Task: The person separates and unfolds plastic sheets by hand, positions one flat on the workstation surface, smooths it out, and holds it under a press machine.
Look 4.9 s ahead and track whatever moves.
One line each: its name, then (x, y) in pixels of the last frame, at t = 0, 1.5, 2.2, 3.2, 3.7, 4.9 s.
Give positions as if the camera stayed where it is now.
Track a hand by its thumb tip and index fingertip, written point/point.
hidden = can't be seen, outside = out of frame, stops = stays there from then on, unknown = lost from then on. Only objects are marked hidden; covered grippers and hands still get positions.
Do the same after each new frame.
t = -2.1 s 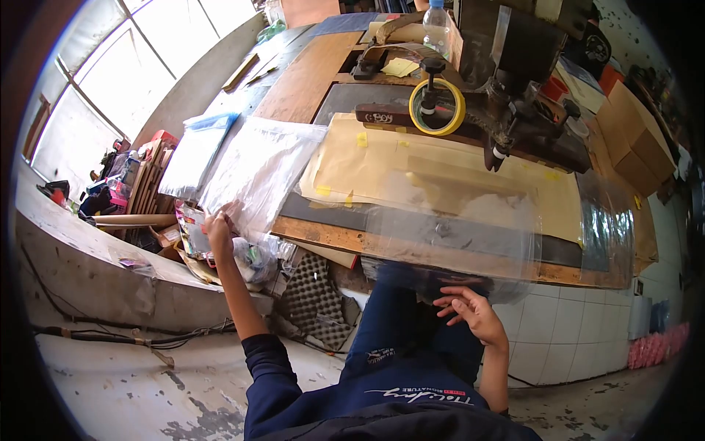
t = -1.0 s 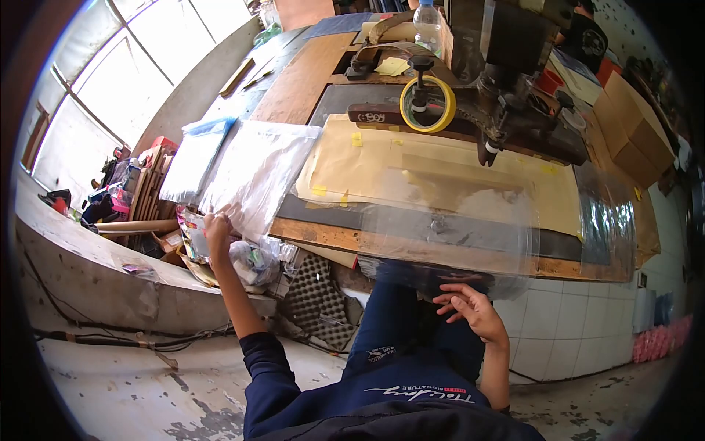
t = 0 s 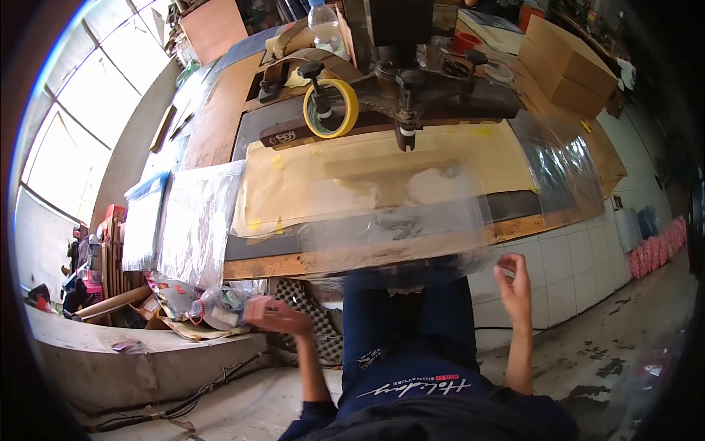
thin bunch of clear plastic sheets: (399, 224) (404, 246) (403, 243) (401, 246) (407, 260) (397, 258)
left hand: (266, 299)/(258, 293) (333, 297)/(318, 272) (340, 298)/(319, 272) (334, 299)/(307, 275) (323, 302)/(309, 277) (335, 304)/(332, 284)
right hand: (493, 268)/(499, 256) (494, 262)/(500, 229) (495, 249)/(501, 230) (492, 248)/(491, 247) (502, 290)/(494, 283) (479, 276)/(486, 268)

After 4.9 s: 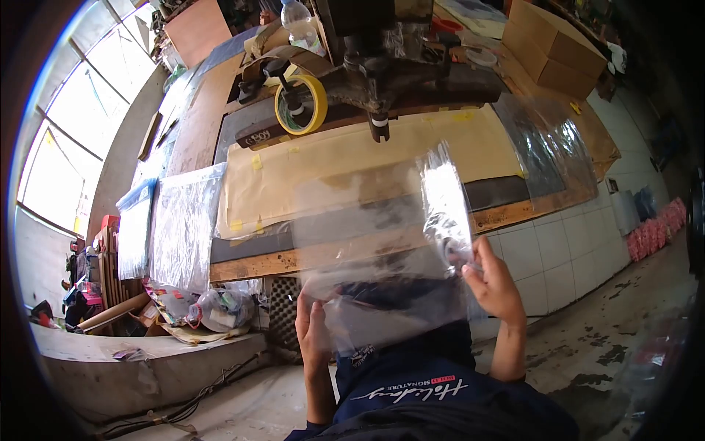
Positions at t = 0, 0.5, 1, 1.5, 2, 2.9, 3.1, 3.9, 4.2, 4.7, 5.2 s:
thin bunch of clear plastic sheets: (380, 251) (390, 251) (379, 255) (379, 256) (375, 261) (359, 274) (363, 269) (379, 266) (379, 267) (370, 263) (366, 252)
left hand: (317, 302)/(314, 281) (301, 302)/(310, 281) (318, 303)/(312, 281) (315, 302)/(312, 282) (311, 307)/(303, 286) (305, 316)/(293, 294) (312, 318)/(298, 296) (324, 321)/(308, 297) (325, 322)/(308, 299) (323, 324)/(305, 299) (335, 327)/(316, 302)
right hand: (463, 268)/(470, 260) (480, 262)/(477, 232) (467, 265)/(477, 235) (468, 265)/(470, 250) (462, 251)/(463, 236) (443, 269)/(429, 234) (442, 273)/(439, 237) (463, 275)/(469, 252) (464, 274)/(473, 260) (463, 272)/(466, 262) (456, 267)/(458, 245)

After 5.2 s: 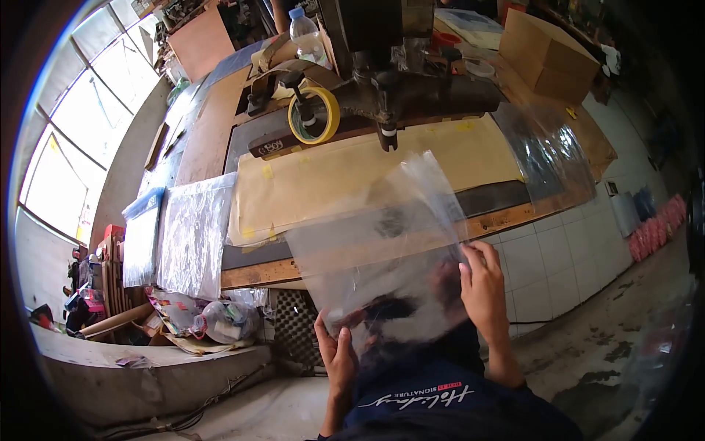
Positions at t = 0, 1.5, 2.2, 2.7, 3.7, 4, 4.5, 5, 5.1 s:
thin bunch of clear plastic sheets: (378, 256) (388, 254) (388, 287) (395, 299) (365, 143) (370, 144) (187, 222) (191, 242) (191, 242)
left hand: (348, 330)/(329, 306) (341, 312)/(333, 289) (334, 316)/(325, 291) (331, 332)/(316, 289) (269, 168)/(254, 147) (300, 197)/(284, 172) (188, 287)/(185, 273) (183, 288)/(178, 297) (185, 287)/(181, 292)
right hand: (464, 267)/(465, 247) (461, 251)/(481, 234) (462, 280)/(467, 261) (476, 288)/(479, 265) (451, 151)/(447, 139) (450, 168)/(444, 159) (227, 150)/(232, 151) (212, 185)/(212, 172) (214, 187)/(213, 175)

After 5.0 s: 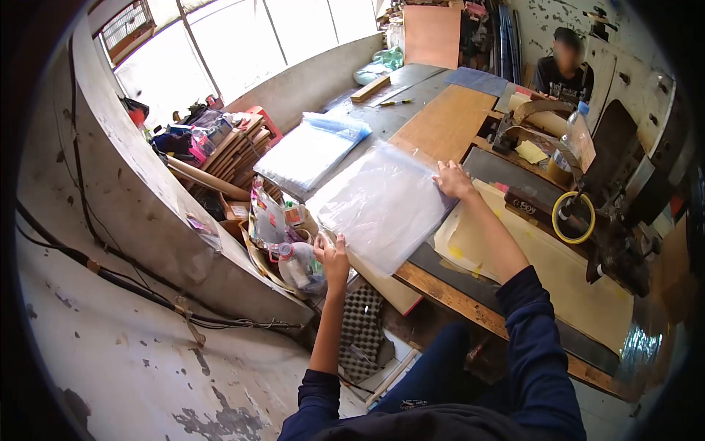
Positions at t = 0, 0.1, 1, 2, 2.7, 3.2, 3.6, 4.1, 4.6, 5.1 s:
thick stack of clear plastic sheets: (374, 212) (375, 210) (476, 206) (621, 260) (603, 262) (555, 259) (400, 309) (242, 255) (270, 106) (297, 156)
left hand: (341, 233)/(320, 232) (345, 234)/(327, 231) (408, 229)/(401, 198) (597, 246)/(594, 230) (562, 276)/(563, 259) (496, 296)/(499, 278) (332, 352)/(329, 334) (196, 288)/(199, 284) (236, 140)/(239, 136) (263, 179)/(267, 178)
right hand: (435, 177)/(440, 167) (434, 180)/(438, 169) (540, 226)/(541, 211) (631, 312)/(634, 306) (607, 328)/(609, 322) (603, 315)/(600, 305) (471, 286)/(459, 272) (432, 284)/(429, 275) stops

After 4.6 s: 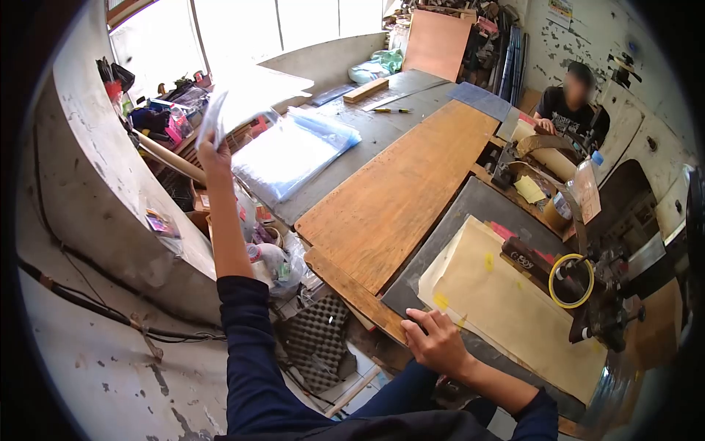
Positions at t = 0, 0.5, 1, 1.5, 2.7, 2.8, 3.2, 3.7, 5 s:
thick stack of clear plastic sheets: (251, 97) (275, 157) (277, 122) (280, 142) (292, 153) stops
left hand: (207, 134)/(212, 129) (234, 178)/(238, 177) (224, 128)/(225, 126) (243, 161)/(245, 156) (271, 259)/(253, 249) (335, 334)/(320, 321) (415, 416)/(419, 402) unknown
right hand: (410, 334)/(409, 324) (410, 336)/(408, 324) (411, 334)/(409, 323) (412, 337)/(409, 324) (410, 336)/(410, 323) (410, 337)/(409, 324) (418, 402)/(422, 377) (574, 424)/(589, 417) (608, 370)/(610, 365)

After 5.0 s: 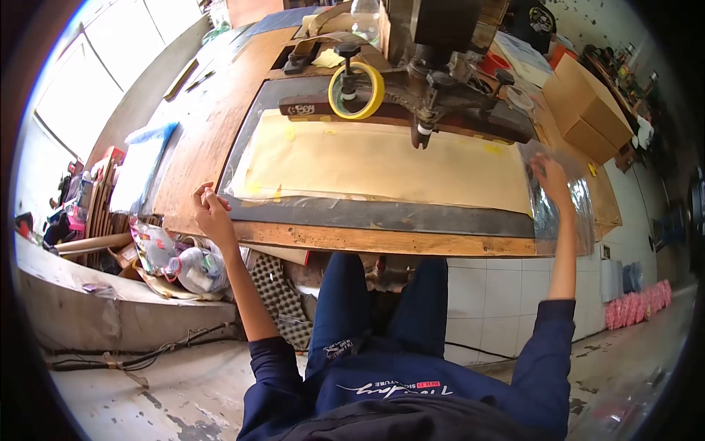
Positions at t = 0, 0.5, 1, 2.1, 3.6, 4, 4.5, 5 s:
single clear plastic sheet: (556, 201) (556, 201) (556, 201) (565, 198) hidden hidden hidden (558, 275)
left hand: (212, 190)/(218, 185) (227, 185)/(230, 183) (226, 185)/(230, 183) (524, 265)/(546, 250) stops
right hand: (535, 167)/(537, 163) (527, 152)/(526, 143) (528, 150)/(527, 140) (572, 170)/(571, 170) unknown

